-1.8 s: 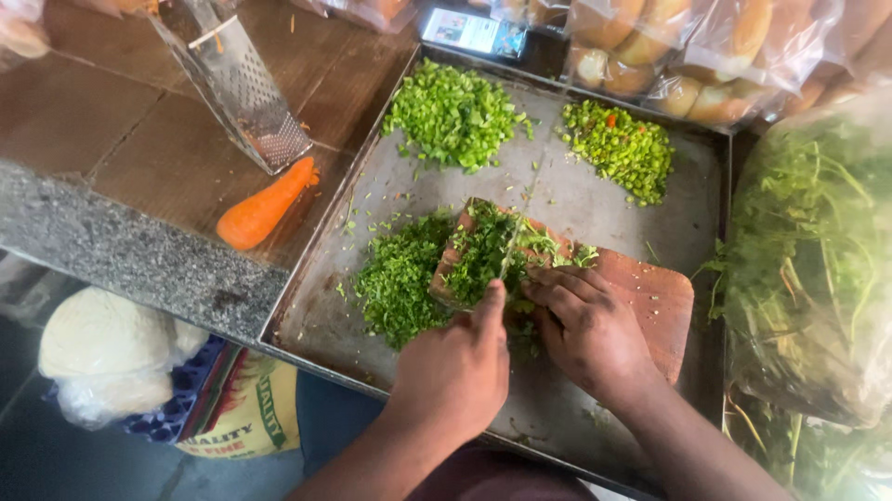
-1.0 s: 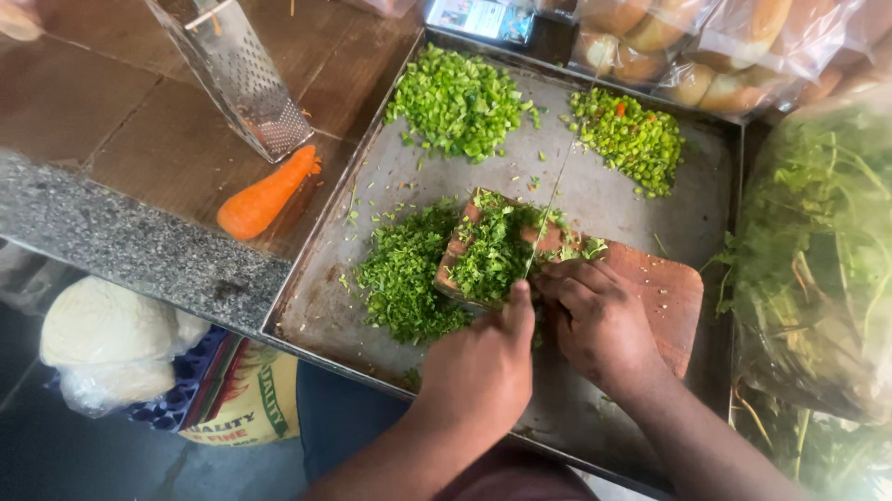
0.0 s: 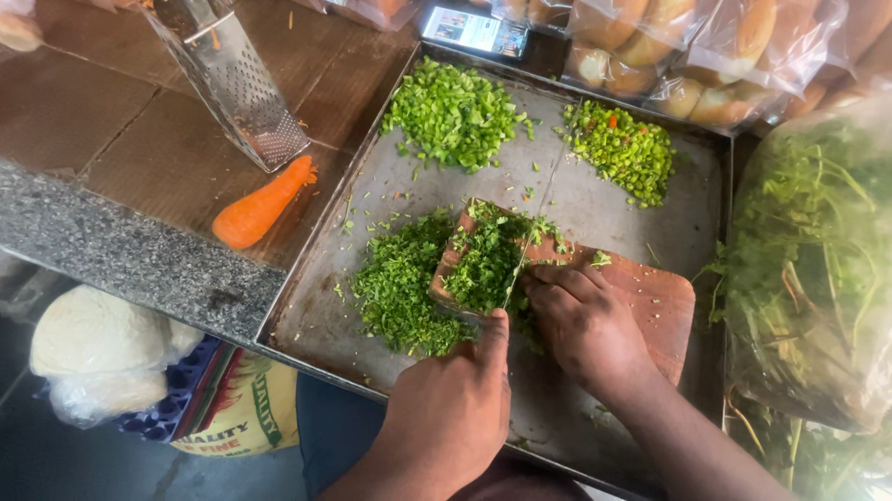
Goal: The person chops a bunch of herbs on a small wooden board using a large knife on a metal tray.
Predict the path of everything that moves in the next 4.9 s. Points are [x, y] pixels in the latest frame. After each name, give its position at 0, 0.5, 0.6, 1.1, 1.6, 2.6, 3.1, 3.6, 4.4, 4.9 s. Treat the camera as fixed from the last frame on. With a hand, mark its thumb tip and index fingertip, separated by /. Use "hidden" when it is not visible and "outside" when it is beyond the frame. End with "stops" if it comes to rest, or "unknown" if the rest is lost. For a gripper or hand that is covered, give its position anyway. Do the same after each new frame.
large knife with wooden handle: [521, 262] [526, 241] [531, 239] [530, 261] [534, 228] [532, 272] [523, 238] [520, 270] [530, 263] [535, 228]
left hand: [498, 378]/[491, 312] [507, 354]/[502, 291] [506, 346]/[504, 285] [508, 373]/[501, 308] [512, 348]/[507, 285] [499, 395]/[500, 324] [506, 357]/[500, 295] [492, 390]/[491, 319] [510, 372]/[503, 313] [514, 343]/[505, 291]
right hand: [545, 314]/[528, 282] [545, 305]/[535, 290] [547, 316]/[534, 290] [542, 311]/[532, 289] [554, 319]/[534, 295] [544, 310]/[540, 295] [546, 332]/[536, 287] [538, 305]/[536, 279] [543, 307]/[539, 294] [554, 318]/[534, 292]

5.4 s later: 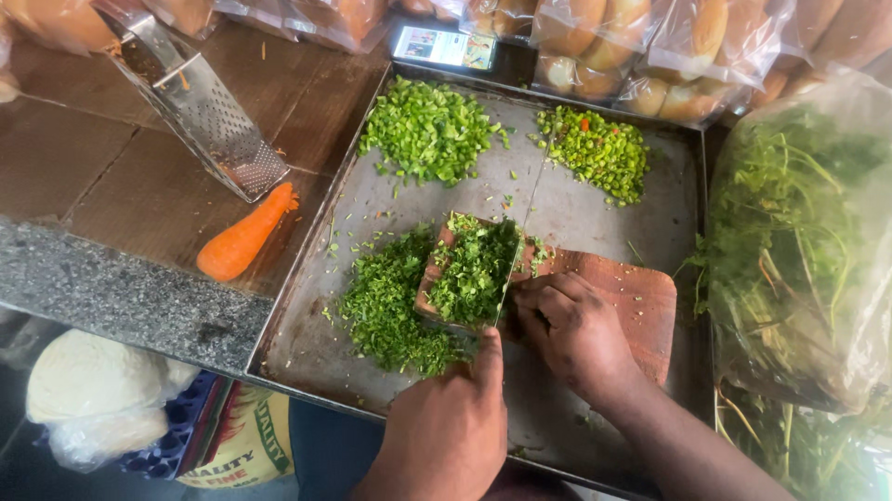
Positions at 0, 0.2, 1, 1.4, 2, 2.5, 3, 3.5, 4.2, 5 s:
large knife with wooden handle: [509, 278] [510, 286] [519, 264] [516, 278] [511, 234] [506, 277] [509, 241] [514, 285] [508, 273] [519, 276]
left hand: [488, 402]/[482, 333] [486, 410]/[485, 339] [500, 377]/[494, 313] [497, 395]/[487, 324] [497, 358]/[484, 297] [492, 390]/[482, 326] [491, 356]/[482, 299] [484, 417]/[484, 333] [496, 388]/[484, 322] [490, 385]/[490, 324]
right hand: [524, 314]/[528, 304] [528, 312]/[528, 301] [528, 314]/[525, 300] [531, 313]/[528, 302] [530, 338]/[521, 297] [524, 320]/[517, 301] [527, 333]/[517, 301] [532, 313]/[531, 301] [523, 310]/[521, 296] [534, 315]/[529, 296]

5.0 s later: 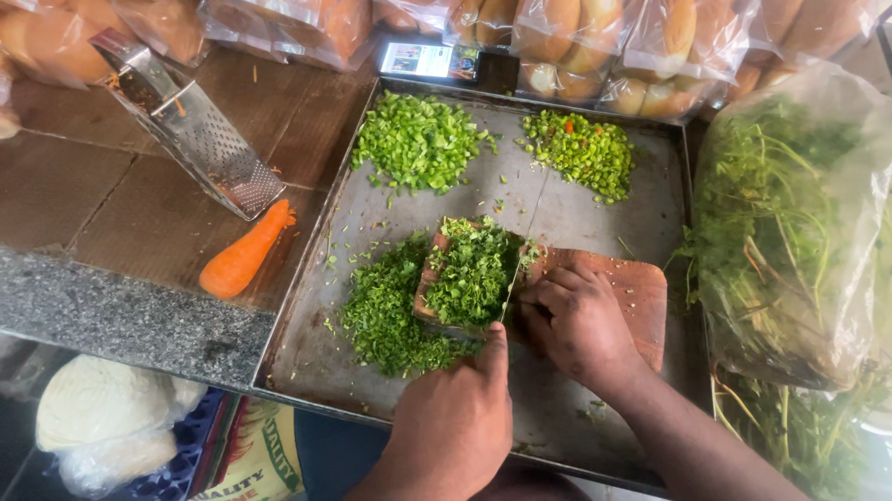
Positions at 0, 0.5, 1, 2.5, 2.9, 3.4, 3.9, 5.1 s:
large knife with wooden handle: [514, 278] [517, 251] [531, 245] [504, 272] [513, 281] [521, 264] [374, 247] [311, 242]
bunch of green herbs: [478, 277] [481, 274] [478, 273] [485, 275] [488, 275] [489, 273] [463, 287] [425, 338]
left hand: [492, 387]/[490, 327] [501, 368]/[491, 311] [511, 345]/[512, 292] [484, 375]/[484, 318] [489, 387]/[490, 331] [505, 367]/[501, 311] [394, 354]/[374, 320] [338, 327]/[314, 300]
right hand: [532, 316]/[526, 298] [543, 304]/[543, 272] [547, 321]/[527, 291] [518, 313]/[511, 296] [538, 318]/[527, 303] [537, 326]/[536, 297] [477, 237]/[470, 226] [500, 299]/[514, 241]

